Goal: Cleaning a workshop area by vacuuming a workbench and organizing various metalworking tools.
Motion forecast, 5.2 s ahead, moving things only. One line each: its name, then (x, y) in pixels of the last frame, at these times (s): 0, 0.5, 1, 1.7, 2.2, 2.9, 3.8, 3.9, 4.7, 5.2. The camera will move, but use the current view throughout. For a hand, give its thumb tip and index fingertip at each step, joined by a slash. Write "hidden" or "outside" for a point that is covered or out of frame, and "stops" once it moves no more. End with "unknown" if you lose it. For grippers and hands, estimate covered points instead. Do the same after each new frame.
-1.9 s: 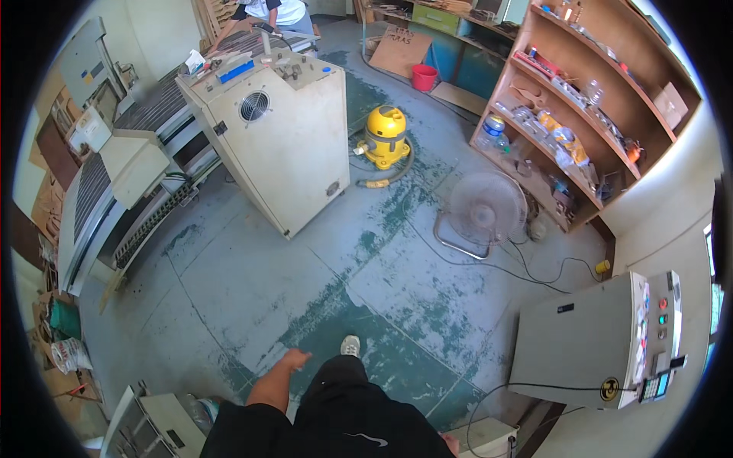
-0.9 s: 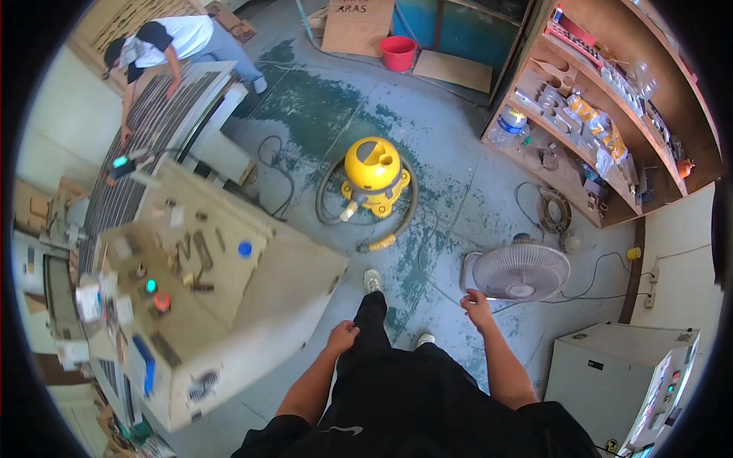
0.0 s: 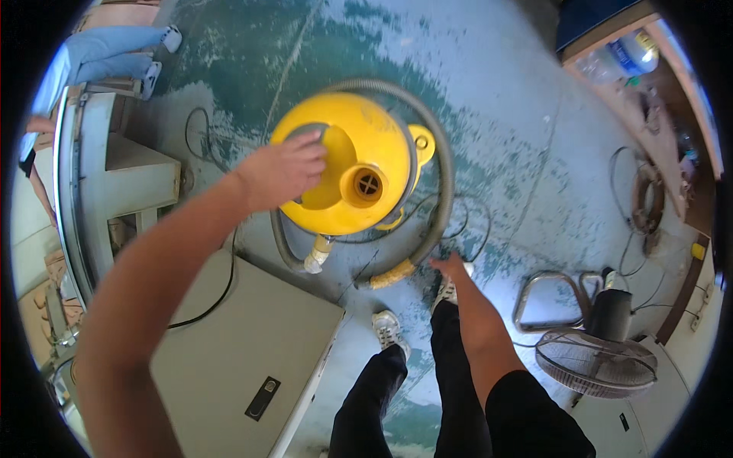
yellow canister vacuum cleaner: (341, 164) (340, 167) (366, 179) (417, 305) (462, 405) (484, 425) stops
grey ribbed vacuum hose with taped nozzle: (444, 172) (452, 171) outside outside outside outside outside outside outside outside
left hand: (298, 188)/(312, 174) (278, 192)/(298, 173) (312, 238)/(326, 212) (411, 420)/(429, 400) outside/(452, 455) outside/(479, 455) outside outside outside outside
right hand: (427, 260)/(452, 255) (433, 213)/(443, 206) outside unknown

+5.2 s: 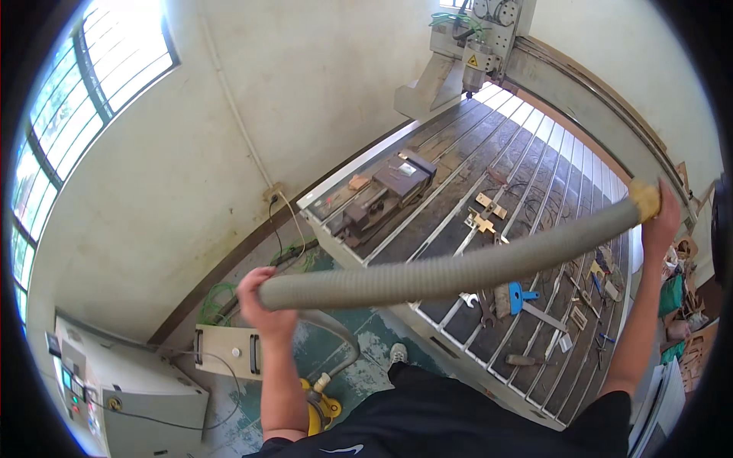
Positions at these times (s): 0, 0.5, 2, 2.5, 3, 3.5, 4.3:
grey ribbed vacuum hose with taped nozzle: (452, 275) (439, 321) (417, 239) (414, 235) (401, 270) (397, 279) (391, 260)
left hand: (289, 286)/(268, 277) (337, 274)/(329, 258) (312, 228)/(312, 213) (313, 224)/(312, 210) (318, 232)/(319, 217) (316, 236)/(317, 221) (311, 237)/(310, 222)
right hand: (654, 203)/(662, 185) (496, 193)/(495, 196) (420, 155)/(423, 161) (430, 154)/(433, 161) (470, 200)/(471, 206) (430, 207)/(432, 210) (375, 185)/(387, 172)

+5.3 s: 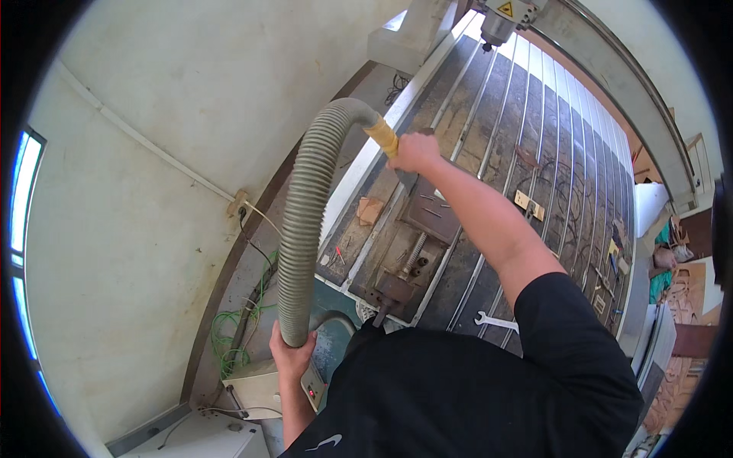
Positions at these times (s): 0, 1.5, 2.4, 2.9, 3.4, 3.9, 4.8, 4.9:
grey ribbed vacuum hose with taped nozzle: (307, 189) (452, 307) (482, 372) (462, 331) (473, 340) (473, 346) (470, 342) (475, 338)
left hand: (312, 335)/(295, 326) (330, 355)/(317, 346) stops
right hand: (390, 168)/(405, 153) (370, 234)/(375, 211) (409, 232)/(422, 219) (385, 223)/(395, 200) (356, 268)/(376, 240) (367, 246)/(390, 228) (361, 258)/(383, 236) (360, 261)/(381, 240)

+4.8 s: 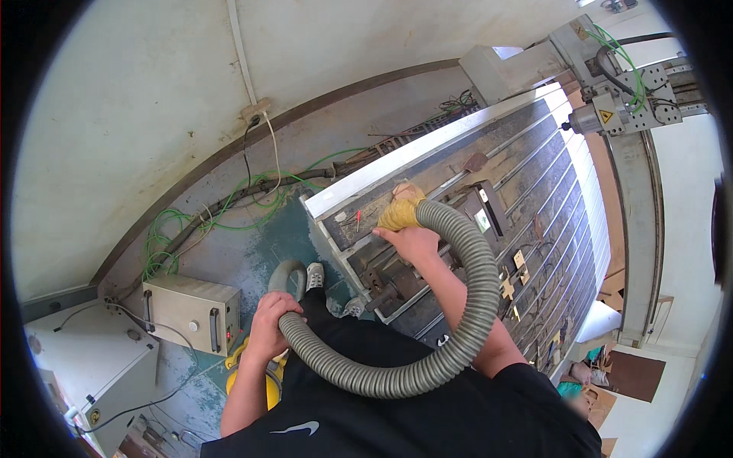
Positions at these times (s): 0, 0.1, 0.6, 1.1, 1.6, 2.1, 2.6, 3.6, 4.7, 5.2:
grey ribbed vacuum hose with taped nozzle: (447, 361) (452, 359) (465, 365) (434, 307) (438, 274) (429, 240) (461, 292) (412, 379) (414, 359) (420, 321)
left hand: (304, 323)/(297, 311) (304, 324)/(296, 311) (307, 325)/(301, 314) (305, 318)/(302, 304) (317, 306)/(318, 289) (323, 307)/(325, 283) (321, 302)/(325, 282) (346, 366)/(357, 355) (357, 410)/(361, 403) (364, 406)/(366, 397)
right hand: (375, 234)/(400, 224) (372, 236)/(395, 226) (415, 174)/(420, 167) (361, 177)/(370, 166) (434, 150)/(445, 150) (472, 127)/(479, 132) (435, 136)/(439, 132) (473, 260)/(472, 258) (461, 246)/(459, 244) (503, 243)/(503, 243)

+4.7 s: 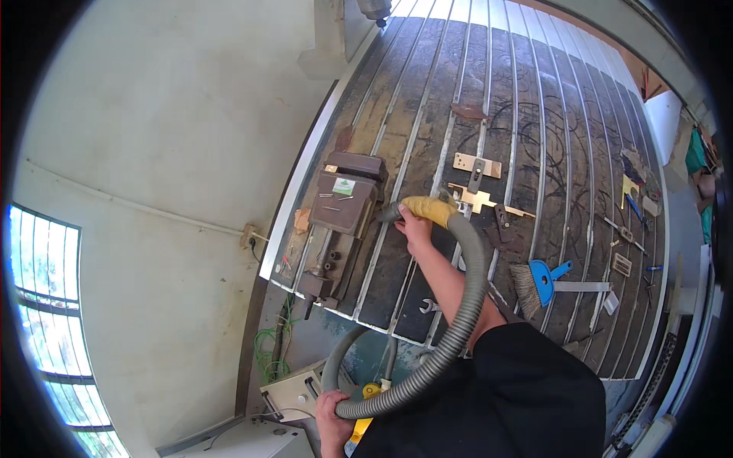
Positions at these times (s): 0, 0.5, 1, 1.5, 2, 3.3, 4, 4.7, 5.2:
grey ribbed vacuum hose with taped nozzle: (456, 334) (427, 296) (506, 368) (401, 351) (281, 408) (379, 372) (379, 372) hidden hidden
metal tap wrench: (625, 234) (625, 234) (625, 234) (625, 234) (625, 234) (625, 234) (625, 234) (617, 231) (640, 263)
left hand: (356, 407)/(347, 398) (367, 402)/(357, 392) (377, 390)/(360, 383) (316, 430)/(306, 414) outside (389, 410)/(371, 404) (452, 401)/(446, 392) (527, 341)/(524, 334) (605, 281)/(614, 262)
right hand: (400, 207)/(404, 205) (435, 165)/(446, 162) (453, 228)/(456, 226) (428, 251)/(444, 225) (382, 382)/(367, 369) (465, 406)/(471, 390) (544, 390)/(546, 388) (611, 243)/(614, 225) (633, 278)/(640, 266)

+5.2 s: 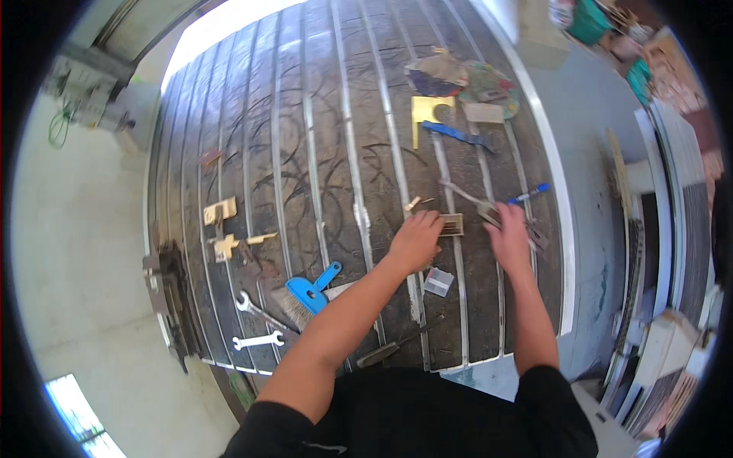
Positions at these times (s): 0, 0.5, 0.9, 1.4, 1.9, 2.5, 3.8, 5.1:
metal tap wrench: (487, 210) (532, 281) (352, 278) (222, 302) (226, 284) (226, 284) (226, 284) (235, 284)
small clear plastic box of taps: (448, 224) (444, 237) (243, 308) (228, 317) (233, 309) (236, 308) (236, 303) (241, 309)
small silver open-end wrench: (258, 340) (258, 340) (258, 340) (258, 340) (258, 340) (256, 341) (302, 356) hidden
large rusty open-end wrench: (268, 317) (268, 317) (268, 317) (268, 317) (271, 327) (275, 337) (282, 364) (282, 364)
left hand: (439, 248)/(443, 220) (434, 251)/(437, 231) (253, 319)/(243, 305) (234, 325)/(228, 312) (237, 318)/(233, 304) (238, 319)/(233, 306) (236, 314)/(223, 298) (171, 300)/(177, 296)
right hand: (491, 228)/(499, 207) (529, 285)/(544, 272) (373, 279)/(374, 256) (241, 300)/(232, 286) (247, 287)/(237, 270) (285, 347)/(281, 326) (251, 316)/(250, 303) (255, 291)/(245, 271)

